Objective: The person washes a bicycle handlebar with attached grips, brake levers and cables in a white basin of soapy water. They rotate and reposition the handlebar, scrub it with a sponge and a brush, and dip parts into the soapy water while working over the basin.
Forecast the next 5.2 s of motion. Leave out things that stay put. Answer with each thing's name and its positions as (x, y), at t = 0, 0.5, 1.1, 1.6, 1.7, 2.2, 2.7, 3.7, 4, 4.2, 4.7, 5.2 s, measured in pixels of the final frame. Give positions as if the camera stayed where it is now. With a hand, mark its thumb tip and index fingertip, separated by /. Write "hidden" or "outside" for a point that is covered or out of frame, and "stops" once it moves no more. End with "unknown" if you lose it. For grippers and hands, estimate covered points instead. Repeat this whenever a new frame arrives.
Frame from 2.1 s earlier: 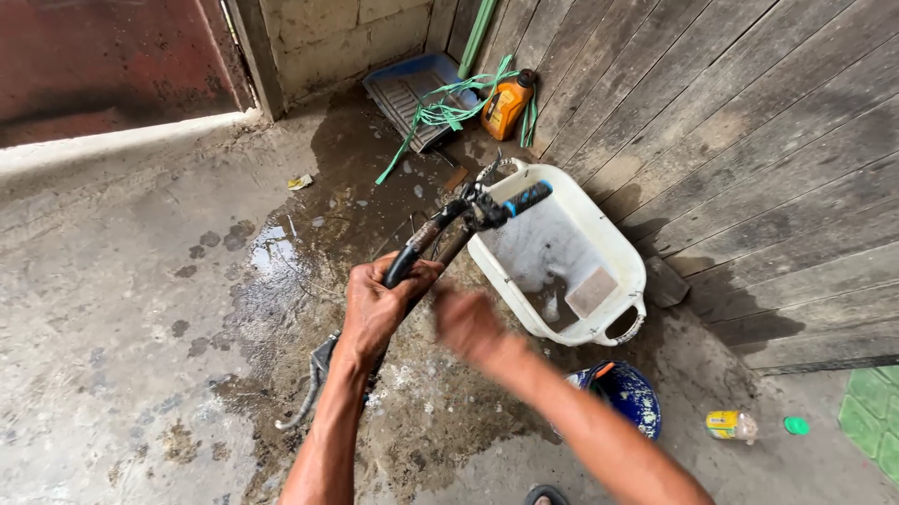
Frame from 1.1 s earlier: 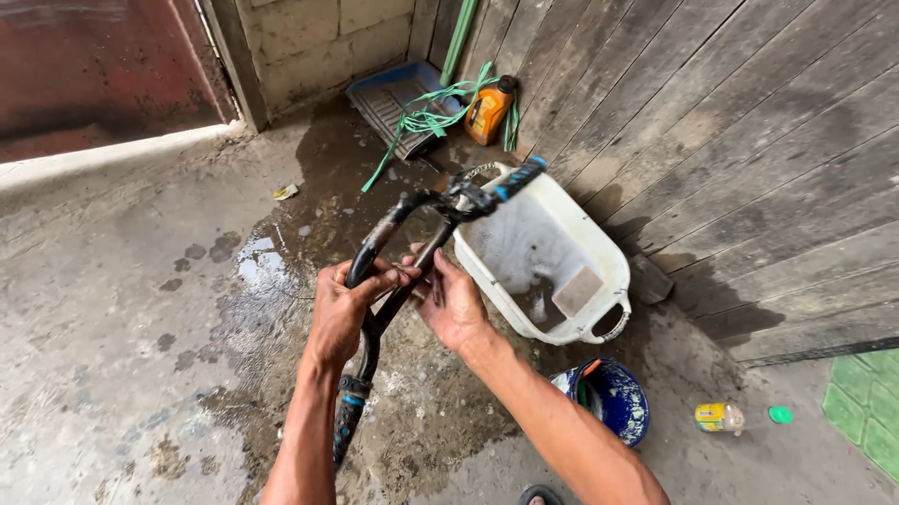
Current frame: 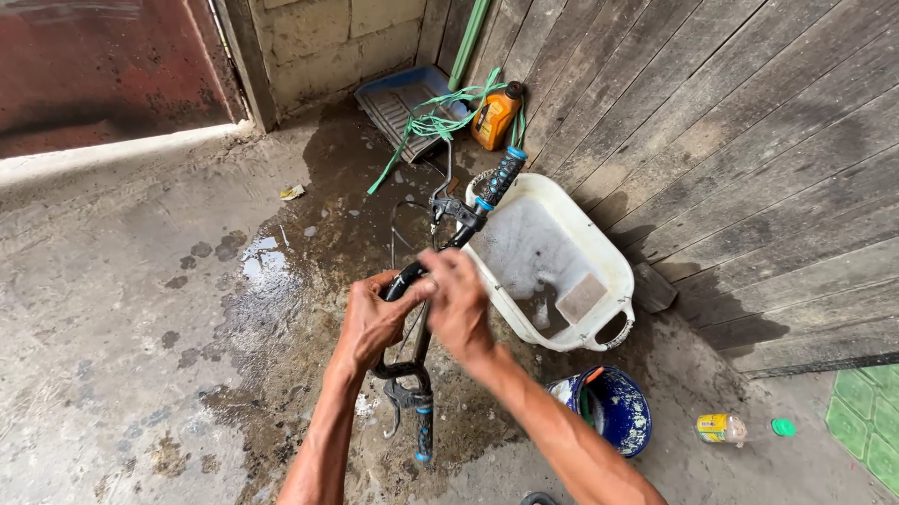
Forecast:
black bicycle handlebar with blue-trimmed grips, brake levers and cables: (420, 302) (419, 284) (413, 284) (406, 289) (401, 294) (403, 295) (391, 279) (415, 290) (417, 285) (394, 284) (380, 271) (322, 254)
small reddish-brown scouring piece: hidden hidden (399, 294) (384, 309) hidden hidden hidden hidden hidden hidden hidden (408, 269)
left hand: (418, 280)/(415, 299) (360, 259)/(408, 308) (351, 254)/(396, 306) (352, 260)/(402, 308) (351, 265)/(405, 307) (349, 260)/(394, 309) (349, 261)/(381, 308) (368, 278)/(353, 298) (357, 289)/(383, 308) (332, 288)/(352, 281) (300, 278)/(345, 261) (245, 272)/(258, 224)
right hand: (432, 277)/(423, 260) (436, 278)/(409, 266) (421, 298)/(392, 282) (415, 311)/(389, 299) (423, 289)/(404, 273) (431, 276)/(411, 251) (408, 277)/(396, 256) (447, 259)/(435, 246) (452, 258)/(444, 242) (441, 276)/(434, 259) (427, 291)/(418, 275) (418, 280)/(406, 267)

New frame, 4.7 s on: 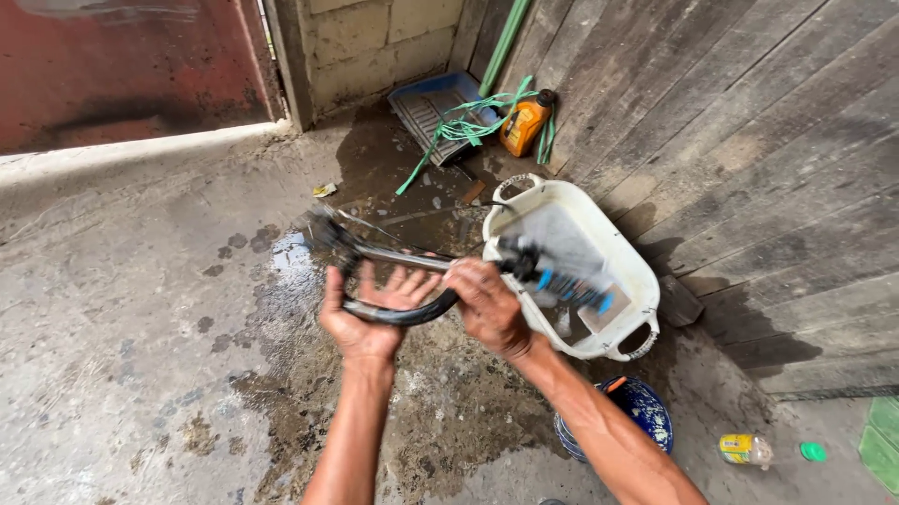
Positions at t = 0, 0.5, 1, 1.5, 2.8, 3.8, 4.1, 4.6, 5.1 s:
black bicycle handlebar with blue-trimmed grips, brake levers and cables: (407, 269) (354, 249) (349, 241) (353, 238) (357, 235) (356, 237) (348, 234) (372, 232) (359, 238)
left hand: (331, 272)/(373, 258) (284, 263)/(296, 218) (296, 264)/(293, 211) (305, 265)/(298, 204) (331, 268)/(328, 218) (337, 269)/(305, 211) (328, 267)/(309, 210) (368, 273)/(325, 196) (358, 272)/(303, 217)
right hand: (452, 291)/(445, 275) (444, 280)/(433, 267) (442, 282)/(434, 275) (440, 281)/(432, 265) (430, 302)/(402, 284) (411, 320)/(387, 292) (420, 313)/(389, 291) (420, 325)/(395, 307) (401, 343)/(388, 310)

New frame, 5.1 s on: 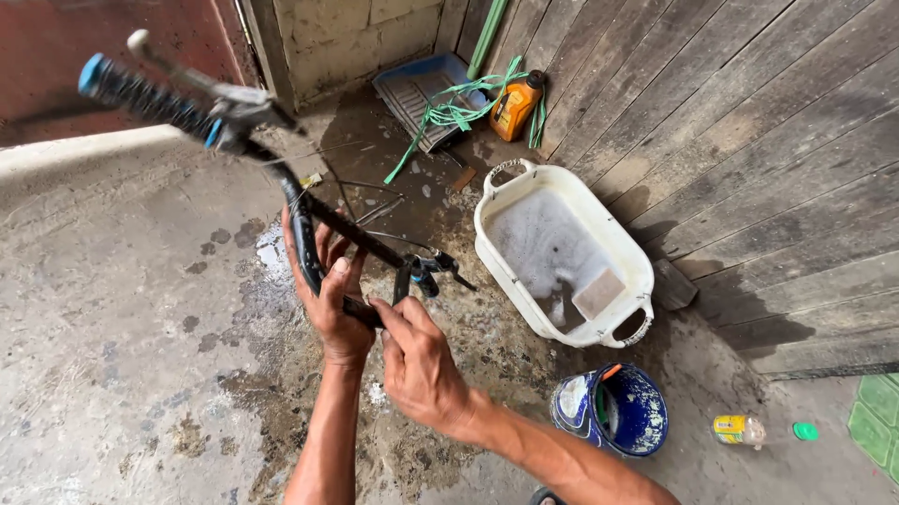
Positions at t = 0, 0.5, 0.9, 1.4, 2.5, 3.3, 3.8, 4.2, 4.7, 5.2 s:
black bicycle handlebar with blue-trimmed grips, brake levers and cables: (344, 231) (358, 231) (377, 230) (389, 241) (340, 238) (337, 237) (366, 247) (435, 248) (439, 267) (420, 293)
small reddish-brown scouring piece: hidden hidden hidden hidden hidden hidden (428, 302) (477, 247) (471, 253) (466, 258)
left hand: (345, 267)/(285, 210) (348, 264)/(311, 201) (367, 267)/(333, 193) (387, 274)/(347, 203) (285, 258)/(301, 262) (283, 260)/(294, 250) (297, 272)/(302, 237) (355, 241)/(333, 255) (433, 295)/(437, 249) (404, 284)/(411, 263)
right hand: (392, 338)/(378, 304) (420, 298)/(396, 285) (427, 302)/(406, 291) (411, 336)/(390, 327) (425, 300)/(407, 274) (434, 284)/(427, 259) (452, 246)/(435, 239) (493, 209)/(484, 215) (470, 226)/(462, 239) (470, 240)/(454, 233)

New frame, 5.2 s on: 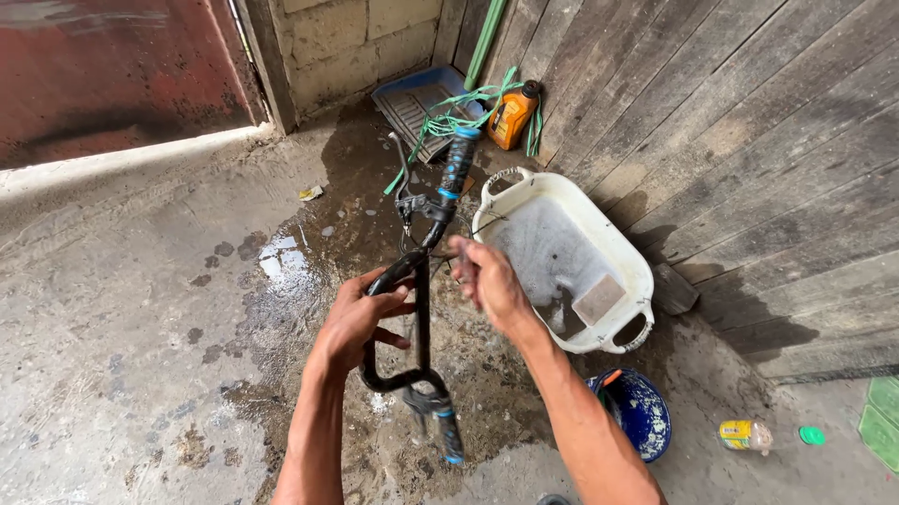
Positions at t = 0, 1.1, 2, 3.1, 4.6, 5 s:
black bicycle handlebar with blue-trimmed grips, brake levers and cables: (420, 302) (429, 294) (441, 308) (443, 287) (470, 238) (524, 194)
left hand: (403, 293)/(411, 272) (431, 302)/(428, 275) (417, 308)/(430, 271) (432, 312)/(440, 276) (421, 242)/(423, 200) (483, 206)/(467, 169)
right hand: (468, 248)/(452, 241) (463, 248)/(444, 239) (464, 256)/(451, 241) (475, 253)/(457, 236) (608, 425)/(604, 410) (583, 353)/(578, 359)

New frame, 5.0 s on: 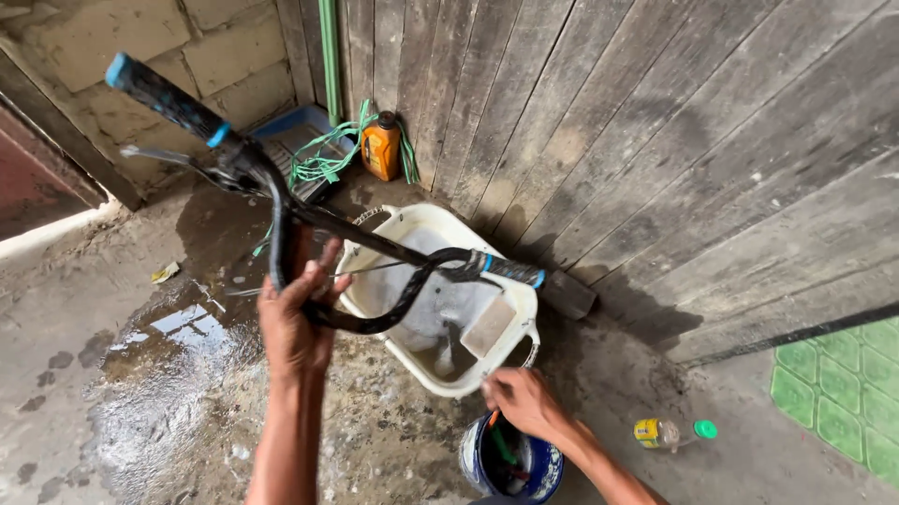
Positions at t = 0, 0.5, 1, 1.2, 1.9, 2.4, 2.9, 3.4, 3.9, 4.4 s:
black bicycle handlebar with blue-trimmed grips, brake levers and cables: (365, 245) (404, 238) (412, 240) (421, 265) (435, 280) (432, 283) stops
clear plastic cup: hidden hidden hidden hidden hidden hidden hidden hidden (482, 253) (453, 272)
left hand: (315, 271)/(298, 231) (364, 267)/(351, 242) (389, 276)/(376, 254) (409, 300)/(403, 281) (400, 297)/(426, 304) (394, 296)/(403, 314) (429, 299)/(434, 319) (438, 315)/(431, 300) (439, 333)/(429, 314) (437, 329)/(425, 305)
right hand: (486, 384)/(486, 390) (455, 331)/(446, 340) (461, 292)/(458, 296) (455, 295)/(465, 281) (463, 308)/(448, 314) (459, 337)/(449, 338) (476, 292)/(468, 290) (474, 329)/(469, 342) (505, 279)/(500, 281) (485, 308)/(483, 305)

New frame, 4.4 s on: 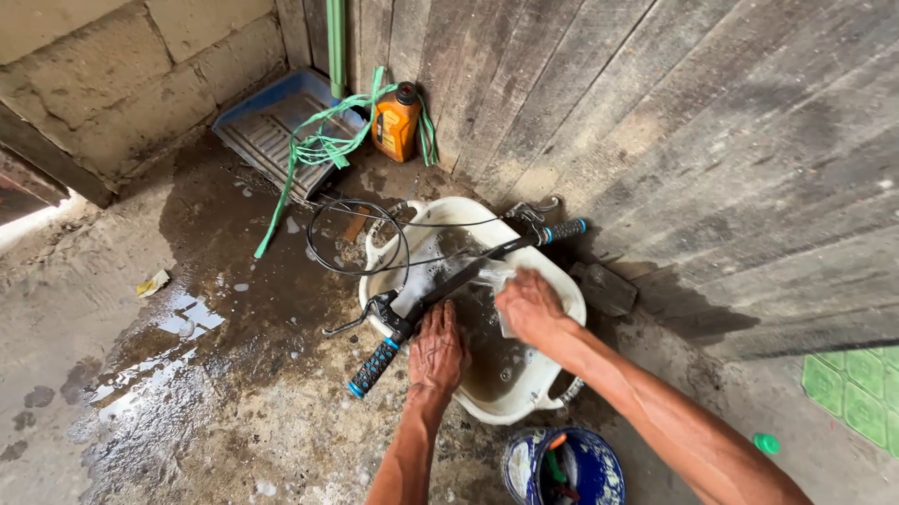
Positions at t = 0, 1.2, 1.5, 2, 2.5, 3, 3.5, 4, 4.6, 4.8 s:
clear plastic cup: (493, 278) (445, 317) (429, 336) (497, 367) (495, 358) (494, 349) stops
left hand: (462, 328)/(446, 301) (415, 327)/(393, 291) (408, 331)/(413, 293) (400, 338)/(413, 296) (440, 340)/(453, 300) (459, 315)/(435, 294) (463, 347)/(442, 344) (487, 390)/(472, 361) (492, 393)/(483, 357) (440, 332)/(427, 314)
right hand: (512, 303)/(509, 300) (475, 339)/(458, 327) (455, 344)/(450, 332) (488, 331)/(487, 335) (459, 355)/(451, 346) (515, 253)/(506, 246) (562, 474)/(562, 475) (540, 438)/(538, 434) (565, 450)/(559, 446) (562, 437)/(560, 432)

